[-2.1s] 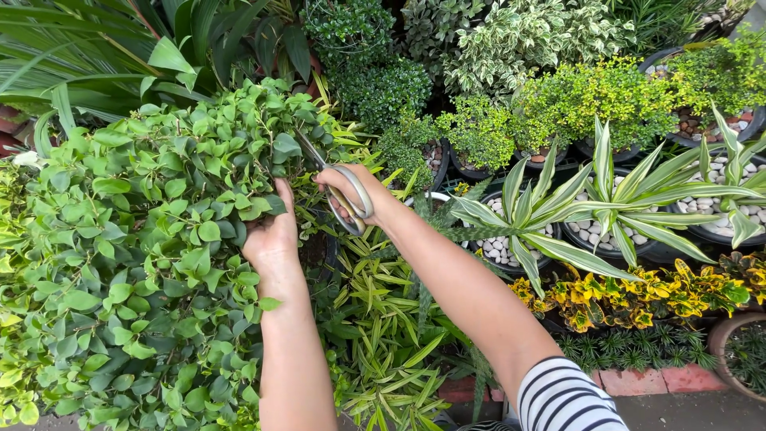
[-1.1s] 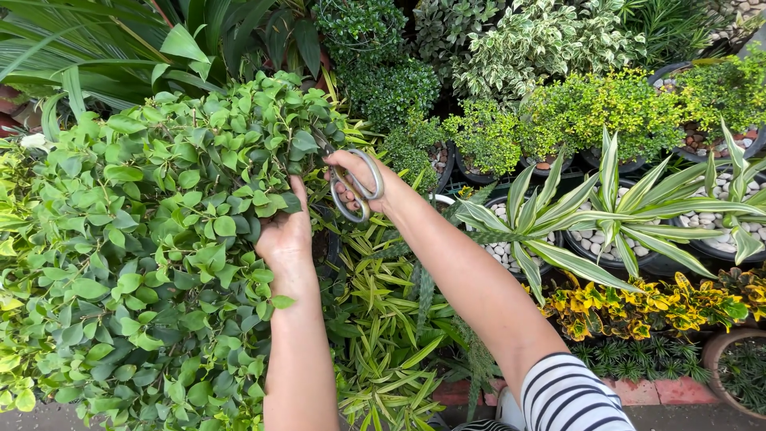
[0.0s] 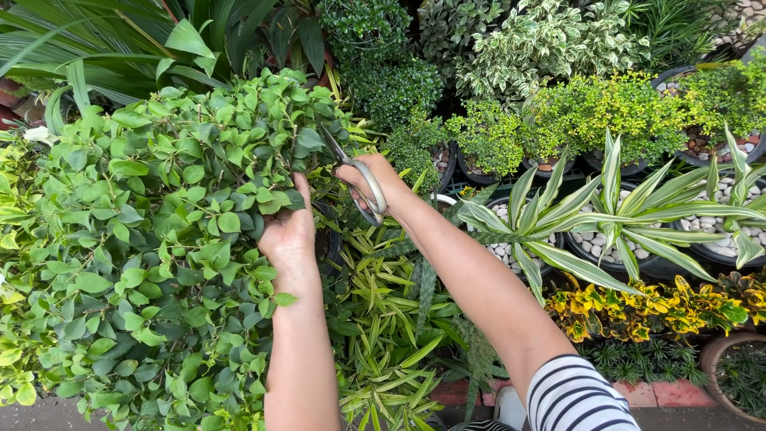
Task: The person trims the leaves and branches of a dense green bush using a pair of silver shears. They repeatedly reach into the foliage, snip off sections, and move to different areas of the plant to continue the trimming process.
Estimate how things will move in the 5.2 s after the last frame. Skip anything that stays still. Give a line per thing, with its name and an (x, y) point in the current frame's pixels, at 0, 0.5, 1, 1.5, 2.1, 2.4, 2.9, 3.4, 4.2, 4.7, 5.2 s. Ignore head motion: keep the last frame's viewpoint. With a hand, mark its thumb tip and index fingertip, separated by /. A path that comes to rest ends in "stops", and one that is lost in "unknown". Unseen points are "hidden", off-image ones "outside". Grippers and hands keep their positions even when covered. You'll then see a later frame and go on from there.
silver shears: (352, 176) (366, 207) (354, 218) (355, 219) (365, 222) (364, 221) (364, 218) (381, 228) (398, 203) (387, 206) (393, 219)
left hand: (251, 196)/(256, 177) (245, 195)/(250, 178) (250, 196)/(254, 179) (253, 198)/(258, 180) (254, 202)/(260, 183) (254, 201)/(259, 183) (254, 201)/(259, 184) (255, 204)/(261, 186) (264, 202)/(278, 183) (285, 206)/(295, 193) (316, 219)/(329, 206)
right hand: (337, 172)/(344, 181) (353, 213)/(356, 214) (351, 228)/(359, 210) (349, 228)/(359, 213) (361, 235)/(365, 220) (358, 235)/(362, 217) (361, 231)/(361, 208) (374, 237)/(375, 219) (413, 221)/(409, 193) (405, 217)/(392, 191) (411, 223)/(398, 207)

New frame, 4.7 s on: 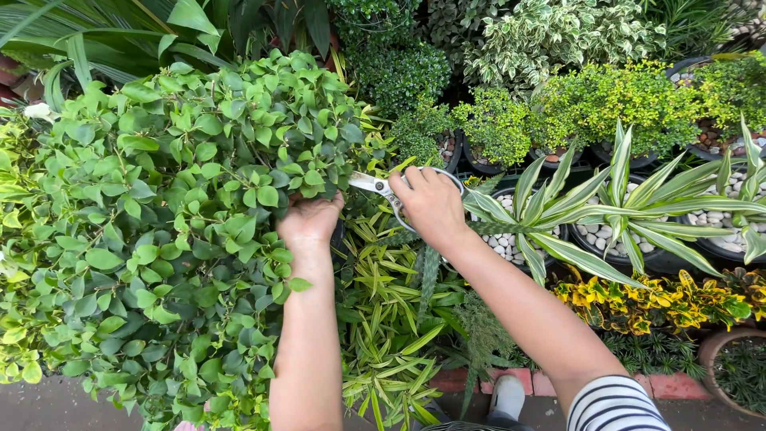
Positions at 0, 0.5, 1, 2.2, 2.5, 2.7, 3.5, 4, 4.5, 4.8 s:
silver shears: (390, 190) (395, 204) (393, 206) (459, 341) (447, 359) (444, 361) (529, 324) (467, 228) (410, 197) (419, 204)
left hand: (285, 189)/(296, 176) (316, 203)/(329, 191) (345, 203)/(350, 197) (259, 309)/(262, 296) (274, 284)/(277, 269) (313, 277)/(317, 261) (370, 204)/(369, 204) (375, 201)/(370, 200) (382, 203)/(373, 203) (383, 219)/(378, 221)
right hand: (408, 202)/(396, 176) (413, 208)/(400, 192) (409, 208)/(400, 195) (452, 355)/(463, 333) (443, 371)/(451, 351) (436, 369)/(447, 347) (523, 336)/(525, 316) (479, 237)/(474, 225) (428, 192)/(413, 183) (431, 206)/(430, 199)

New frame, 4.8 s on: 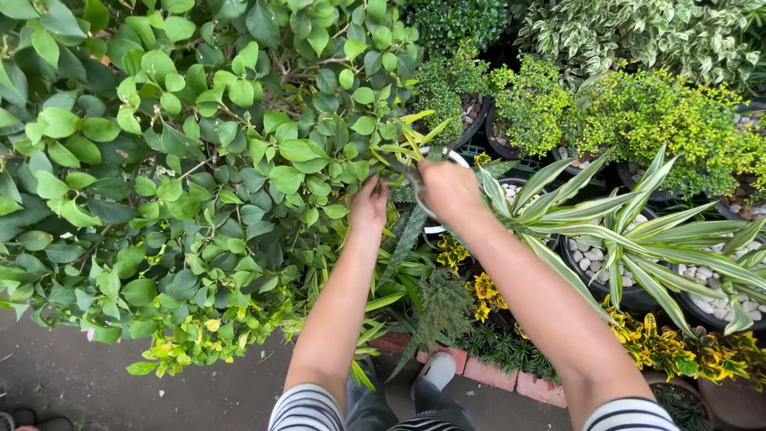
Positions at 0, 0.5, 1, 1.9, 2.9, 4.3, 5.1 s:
silver shears: (415, 181) (439, 316) (383, 310) (453, 335) (345, 168) (332, 166) (328, 168)
left hand: (373, 181)/(367, 180) (278, 240)/(282, 232) (307, 253)/(313, 242) (311, 85)/(338, 52) (287, 78)/(303, 23) (301, 71)/(310, 30) (303, 71)/(312, 29)
right hand: (427, 187)/(429, 179) (429, 322)/(435, 310) (370, 313)/(384, 300) (440, 340)/(454, 324) (329, 171)/(335, 164) (316, 172)/(340, 160) (330, 167)/(339, 152)

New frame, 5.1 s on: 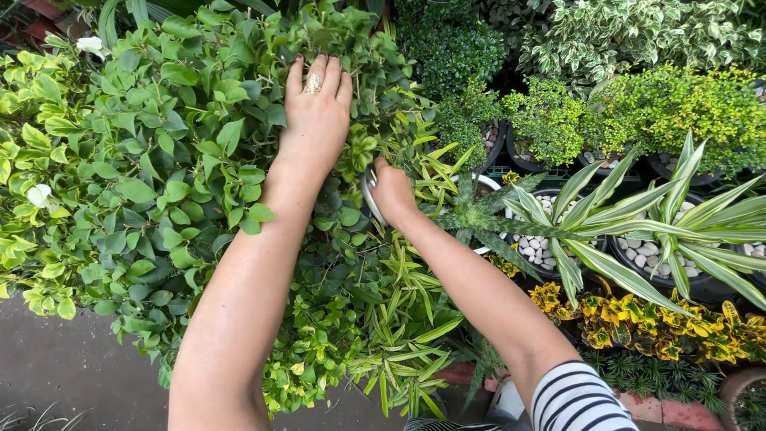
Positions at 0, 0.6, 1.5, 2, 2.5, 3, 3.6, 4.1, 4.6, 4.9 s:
silver shears: (370, 186) (383, 185) (376, 151) (394, 166) (384, 167) (407, 178) (403, 152) (398, 133) (400, 184) (404, 197)
left hand: (339, 105)/(341, 70) (339, 102)/(342, 66) (339, 105)/(342, 67) (340, 101)/(342, 65) (339, 101)/(341, 65) (338, 99)/(338, 63) (346, 94)/(343, 60) (349, 90)/(345, 54) (350, 92)/(346, 56) (344, 94)/(343, 59)
right hand: (371, 184)/(376, 170) (388, 196)/(396, 171) (374, 148)/(382, 137) (388, 169)/(394, 158) (374, 171)/(385, 151) (401, 192)/(407, 175) (394, 142)/(393, 154) (388, 115)/(387, 127) (383, 177)/(385, 175) (403, 201)/(405, 181)

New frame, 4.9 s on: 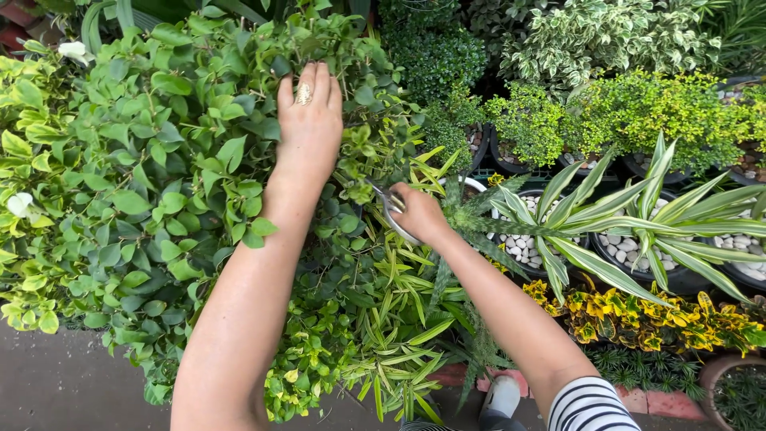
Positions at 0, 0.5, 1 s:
silver shears: (389, 207) (367, 229) (418, 193)
left hand: (330, 109)/(328, 75) (333, 115)/(331, 80) (336, 126)/(336, 84)
right hand: (388, 212)/(389, 192) (382, 234)/(376, 209) (419, 206)/(423, 183)

